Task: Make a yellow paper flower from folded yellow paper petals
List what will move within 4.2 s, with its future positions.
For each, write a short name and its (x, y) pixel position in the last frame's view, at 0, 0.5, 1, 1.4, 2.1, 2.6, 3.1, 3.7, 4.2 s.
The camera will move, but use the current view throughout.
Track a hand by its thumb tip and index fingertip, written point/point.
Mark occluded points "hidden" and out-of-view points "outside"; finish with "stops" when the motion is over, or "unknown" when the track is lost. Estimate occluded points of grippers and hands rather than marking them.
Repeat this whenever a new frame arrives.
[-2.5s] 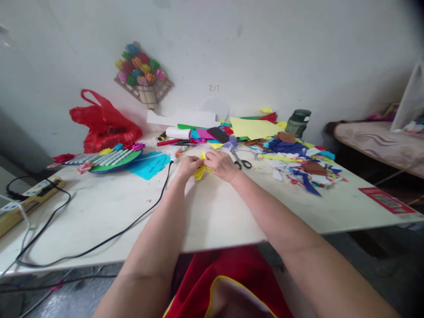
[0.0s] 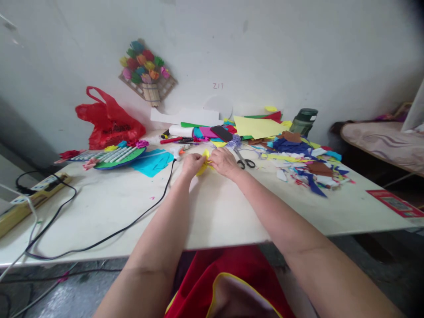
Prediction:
left hand: (205, 158)/(200, 164) (206, 164)/(201, 166) (210, 161)/(202, 165) (204, 164)/(202, 164) (208, 157)/(203, 163) (208, 161)/(204, 165) (203, 165)/(203, 166) (205, 165)/(203, 167) (201, 148)/(207, 159)

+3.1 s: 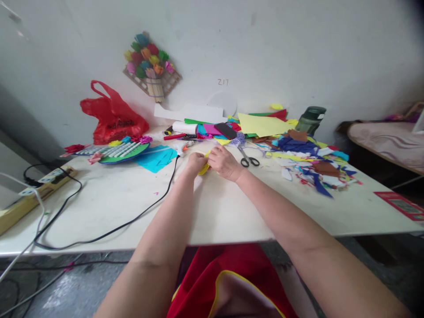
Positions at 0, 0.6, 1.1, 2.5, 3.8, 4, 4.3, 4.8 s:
yellow paper flower: (206, 163) (209, 163) (212, 156) (214, 153) (212, 156) (213, 158) stops
left hand: (206, 162)/(207, 163) (208, 162)/(206, 164) (206, 144)/(210, 155) (215, 156)/(214, 156) (211, 156)/(207, 157) (212, 158)/(208, 158) (212, 159)/(208, 159) (215, 161)/(214, 159)
right hand: (208, 161)/(208, 165) (212, 161)/(211, 164) (218, 155)/(215, 158) (222, 152)/(220, 153) (219, 148)/(218, 154) (223, 148)/(220, 148) (225, 148)/(221, 145) (223, 152)/(220, 151)

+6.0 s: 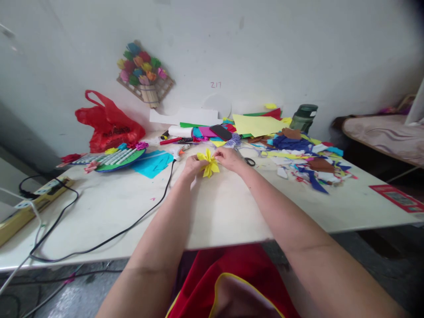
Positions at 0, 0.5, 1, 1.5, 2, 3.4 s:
right hand: (217, 157)/(213, 158) (217, 159)/(213, 159) (217, 158)/(213, 159) (217, 160)/(212, 159) (217, 160)/(211, 161) (214, 163)/(209, 167)

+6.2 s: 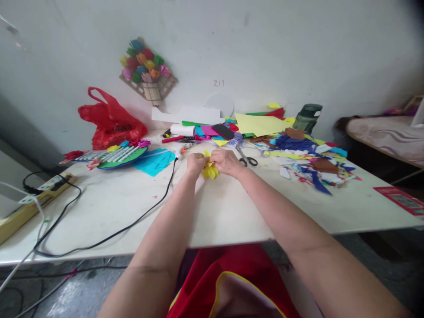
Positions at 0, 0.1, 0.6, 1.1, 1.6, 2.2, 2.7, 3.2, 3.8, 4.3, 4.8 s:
yellow paper flower: (209, 166) (209, 166) (208, 160) (208, 159) (208, 159) (211, 156) (212, 156) (212, 156) stops
right hand: (215, 161)/(211, 165) (213, 161)/(211, 166) (212, 159)/(210, 163) (215, 158)/(211, 161) (215, 158)/(209, 159) (216, 157)/(213, 155) (215, 154)/(216, 157) (216, 149)/(216, 154) (217, 152)/(216, 153) (218, 153)/(217, 155) (218, 154)/(217, 156)

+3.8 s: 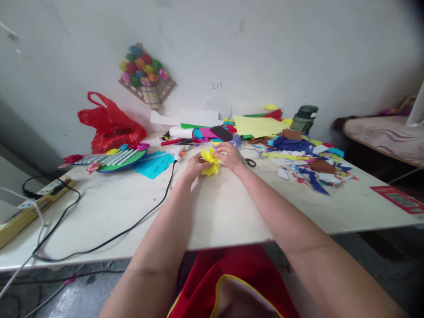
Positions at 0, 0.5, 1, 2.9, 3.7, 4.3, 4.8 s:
right hand: (215, 154)/(214, 155) (216, 155)/(216, 157) (217, 156)/(216, 158) (218, 159)/(214, 157) (217, 159)/(214, 161) (216, 161)/(214, 164) (217, 161)/(216, 164)

